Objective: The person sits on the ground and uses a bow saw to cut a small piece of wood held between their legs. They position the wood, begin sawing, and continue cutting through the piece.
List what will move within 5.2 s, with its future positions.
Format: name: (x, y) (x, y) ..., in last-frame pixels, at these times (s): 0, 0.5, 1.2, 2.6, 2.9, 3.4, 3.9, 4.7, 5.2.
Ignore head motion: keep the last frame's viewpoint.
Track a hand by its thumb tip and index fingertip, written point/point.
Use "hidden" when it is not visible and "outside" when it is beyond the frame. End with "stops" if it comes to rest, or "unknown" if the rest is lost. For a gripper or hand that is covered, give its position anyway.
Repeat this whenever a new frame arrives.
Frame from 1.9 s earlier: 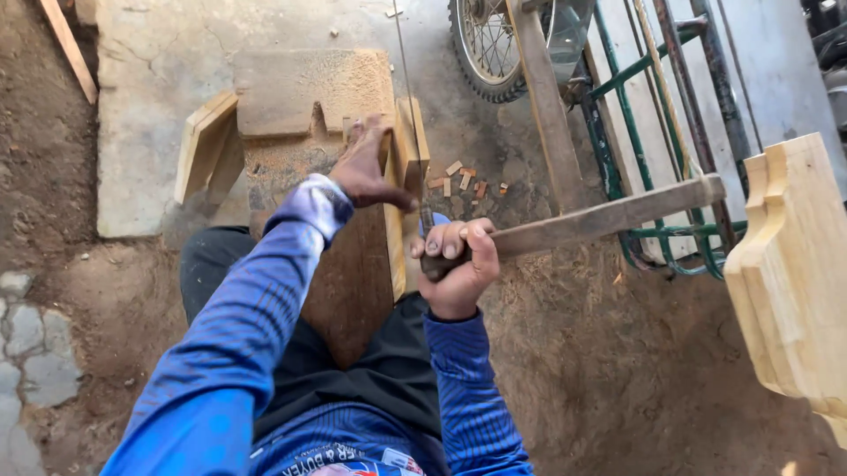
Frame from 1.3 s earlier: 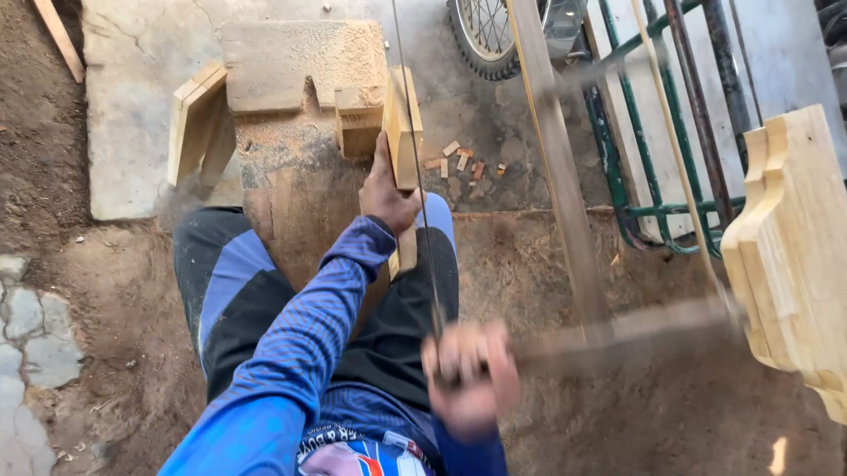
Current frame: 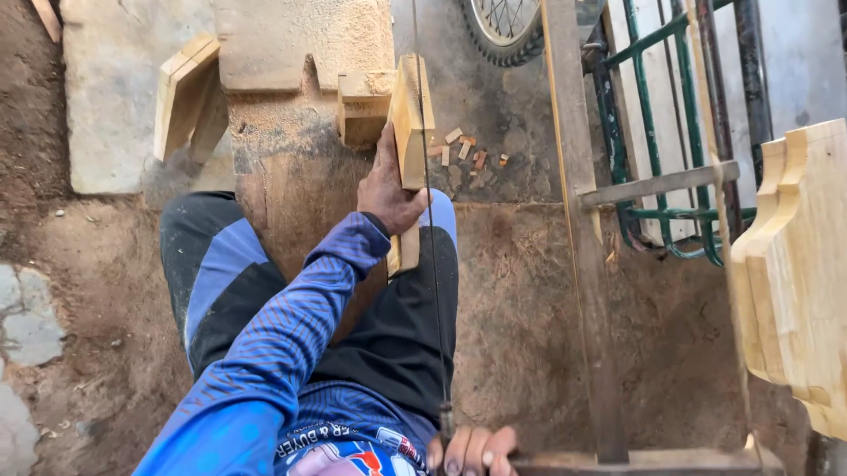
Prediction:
wooden bow saw: (580, 205) (577, 122) outside (559, 75) (569, 152) (563, 138) (549, 72) (555, 139) (538, 62)
shaped wooden board with saw cut: (413, 152) (413, 156) (408, 136) (402, 157) (404, 155) (404, 150) (406, 149) (404, 154) (406, 144)
left hand: (424, 193)/(381, 122) (428, 195)/(385, 125) (426, 187)/(383, 116) (423, 184)/(377, 104) stops
right hand: (505, 422)/(492, 417) (486, 284)/(479, 290) (473, 169)/(471, 178) (488, 247)/(467, 260) (509, 399)/(490, 405) (506, 373)/(483, 384) (485, 208)/(463, 233) (509, 372)/(491, 395) (484, 196)/(460, 227)

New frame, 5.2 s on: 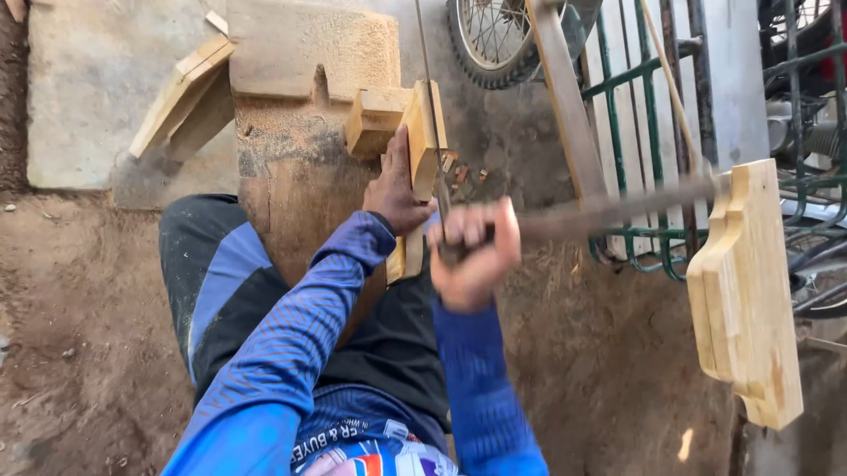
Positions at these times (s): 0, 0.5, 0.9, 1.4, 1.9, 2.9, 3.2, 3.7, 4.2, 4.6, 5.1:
wooden bow saw: (569, 112) (564, 107) (565, 151) (560, 123) (575, 134) (574, 153) (577, 133) (577, 122) (572, 118) (564, 114) (564, 109)
left hand: (434, 210)/(394, 129) (431, 207)/(394, 129) (431, 208)/(393, 131) (421, 199)/(386, 93) (421, 201)/(400, 99) (418, 203)/(395, 105) (418, 199)/(396, 107) (417, 202)/(395, 110) (418, 199)/(398, 110) (418, 200)/(400, 110) (419, 198)/(403, 118)
right hand: (513, 220)/(489, 246) (509, 205)/(488, 238) (515, 291)/(498, 314) (504, 195)/(481, 217) (514, 225)/(493, 241) (523, 282)/(504, 305) (526, 264)/(504, 292) (521, 236)/(500, 265) (515, 200)/(493, 226) (519, 212)/(500, 242) (514, 228)/(496, 257)

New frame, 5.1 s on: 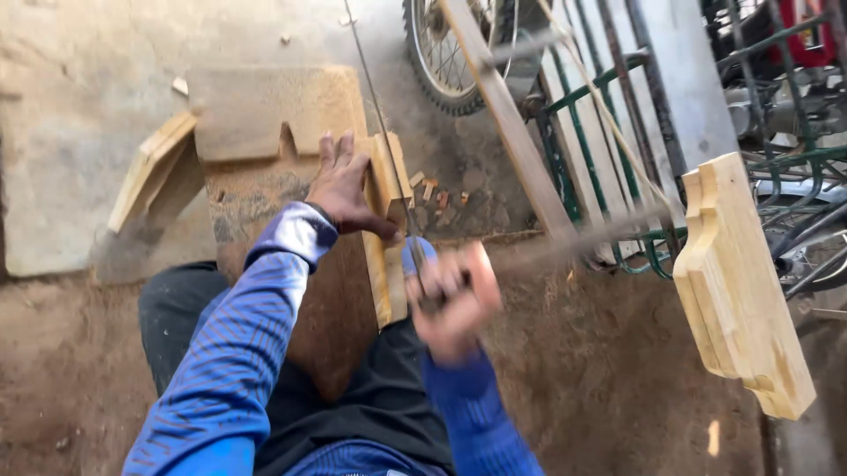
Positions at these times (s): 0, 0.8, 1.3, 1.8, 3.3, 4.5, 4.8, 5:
wooden bow saw: (516, 139) (539, 177) (524, 139) (521, 143) (536, 191) (544, 204) (513, 122) (531, 161)
left hand: (395, 235)/(370, 158) (413, 250)/(373, 200) (417, 248)/(365, 198) (413, 253)/(370, 202) (408, 255)/(366, 199) (408, 255)/(367, 201) (417, 244)/(368, 194) (416, 247)/(366, 191)
right hand: (487, 260)/(474, 290) (516, 333)/(496, 361) (488, 245)/(472, 276) (479, 253)/(464, 281) (495, 354)/(481, 369) (526, 398)/(511, 412) (473, 212)/(452, 241) (492, 264)/(472, 294)

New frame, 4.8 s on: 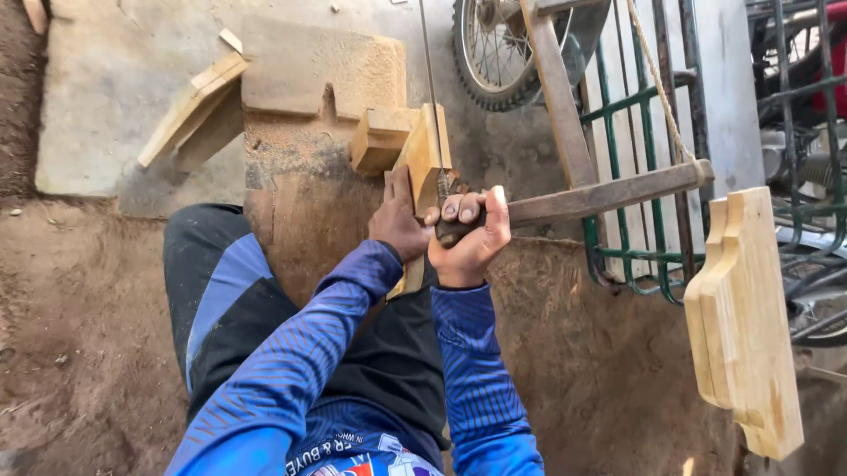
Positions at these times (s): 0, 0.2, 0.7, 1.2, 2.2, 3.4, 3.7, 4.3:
wooden bow saw: (561, 106) (573, 145) (566, 120) (566, 133) (577, 187) (565, 155) (564, 157) (545, 102)
left hand: (438, 220)/(399, 163) (436, 223)/(398, 160) (432, 223)/(397, 158) (431, 222)/(399, 157) (429, 221)/(392, 141) stops
right hand: (504, 190)/(479, 215) (516, 241)/(491, 268) (509, 217)/(490, 245) (515, 254)/(502, 283) (538, 385)/(520, 403) (532, 311)/(504, 326) (548, 322)/(509, 337) (522, 214)/(494, 237)

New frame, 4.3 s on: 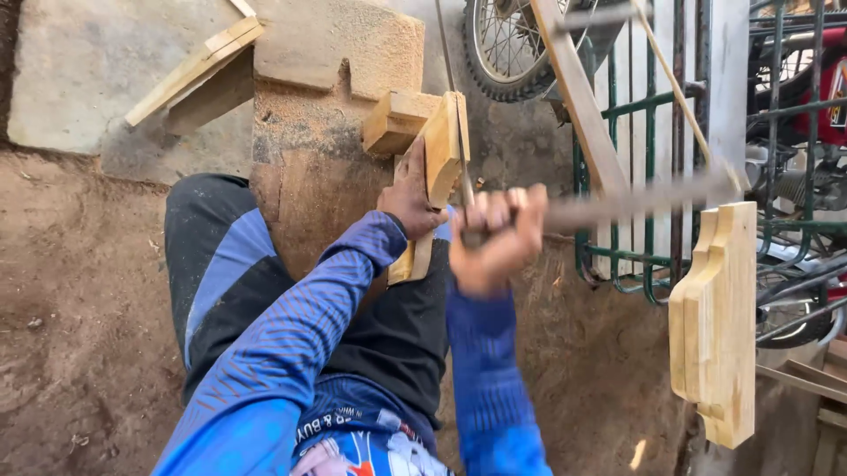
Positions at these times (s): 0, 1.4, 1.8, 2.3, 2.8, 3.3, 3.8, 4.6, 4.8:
wooden bow saw: (586, 112) (430, 34) (573, 123) (590, 165) (597, 205) (600, 217) (603, 197) (594, 191) (595, 164)
left hand: (443, 216)/(412, 135) (459, 221)/(428, 140) (451, 227)/(421, 152) (447, 220)/(415, 144) (444, 223)/(414, 143) (443, 219)/(415, 142) (444, 217)/(415, 142) stops
right hand: (552, 219)/(520, 238) (520, 191)/(512, 191) (535, 212)/(515, 233) (540, 296)/(519, 309) (538, 349)/(519, 361) (538, 384)/(518, 386) (536, 339)/(513, 350) (523, 335)/(504, 341) (521, 273)/(501, 285)

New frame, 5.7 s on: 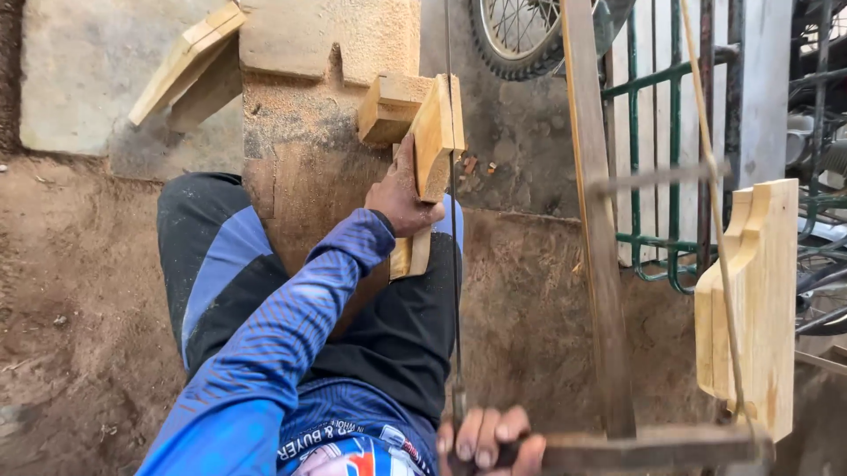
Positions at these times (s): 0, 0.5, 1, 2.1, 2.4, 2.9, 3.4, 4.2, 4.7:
wooden bow saw: (596, 198) (593, 186) (597, 155) (592, 92) (601, 193) (602, 86) (595, 126) (595, 80) (611, 179)
left hand: (438, 209)/(403, 130) (437, 210)/(403, 131) (440, 209)/(404, 128) (444, 207)/(405, 131) (439, 211)/(402, 135) (454, 195)/(417, 122) (444, 195)/(417, 121) (454, 192)/(413, 125) (446, 196)/(415, 126)
right hand: (546, 417)/(506, 414) (533, 372)/(500, 377) (528, 316)/(499, 320) (527, 202)/(501, 227) (556, 392)/(533, 411) (539, 179)/(512, 200) (532, 260)/(514, 287) (517, 178)/(522, 184) (601, 397)/(554, 400)

